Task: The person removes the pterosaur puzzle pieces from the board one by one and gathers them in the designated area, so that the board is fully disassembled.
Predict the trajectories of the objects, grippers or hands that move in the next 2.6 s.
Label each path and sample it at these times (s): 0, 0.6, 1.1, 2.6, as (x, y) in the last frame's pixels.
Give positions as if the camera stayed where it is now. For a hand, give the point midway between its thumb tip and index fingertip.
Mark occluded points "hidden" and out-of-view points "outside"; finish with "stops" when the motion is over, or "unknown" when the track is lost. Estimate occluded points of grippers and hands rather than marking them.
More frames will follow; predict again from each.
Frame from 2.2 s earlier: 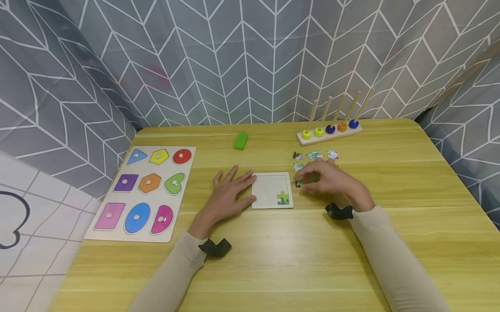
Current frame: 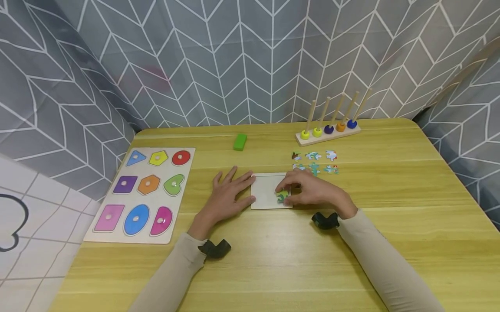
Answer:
green corner jigsaw piece: (283, 197) (301, 178) (315, 177) hidden
right hand: (278, 199) (297, 181) (312, 178) unknown

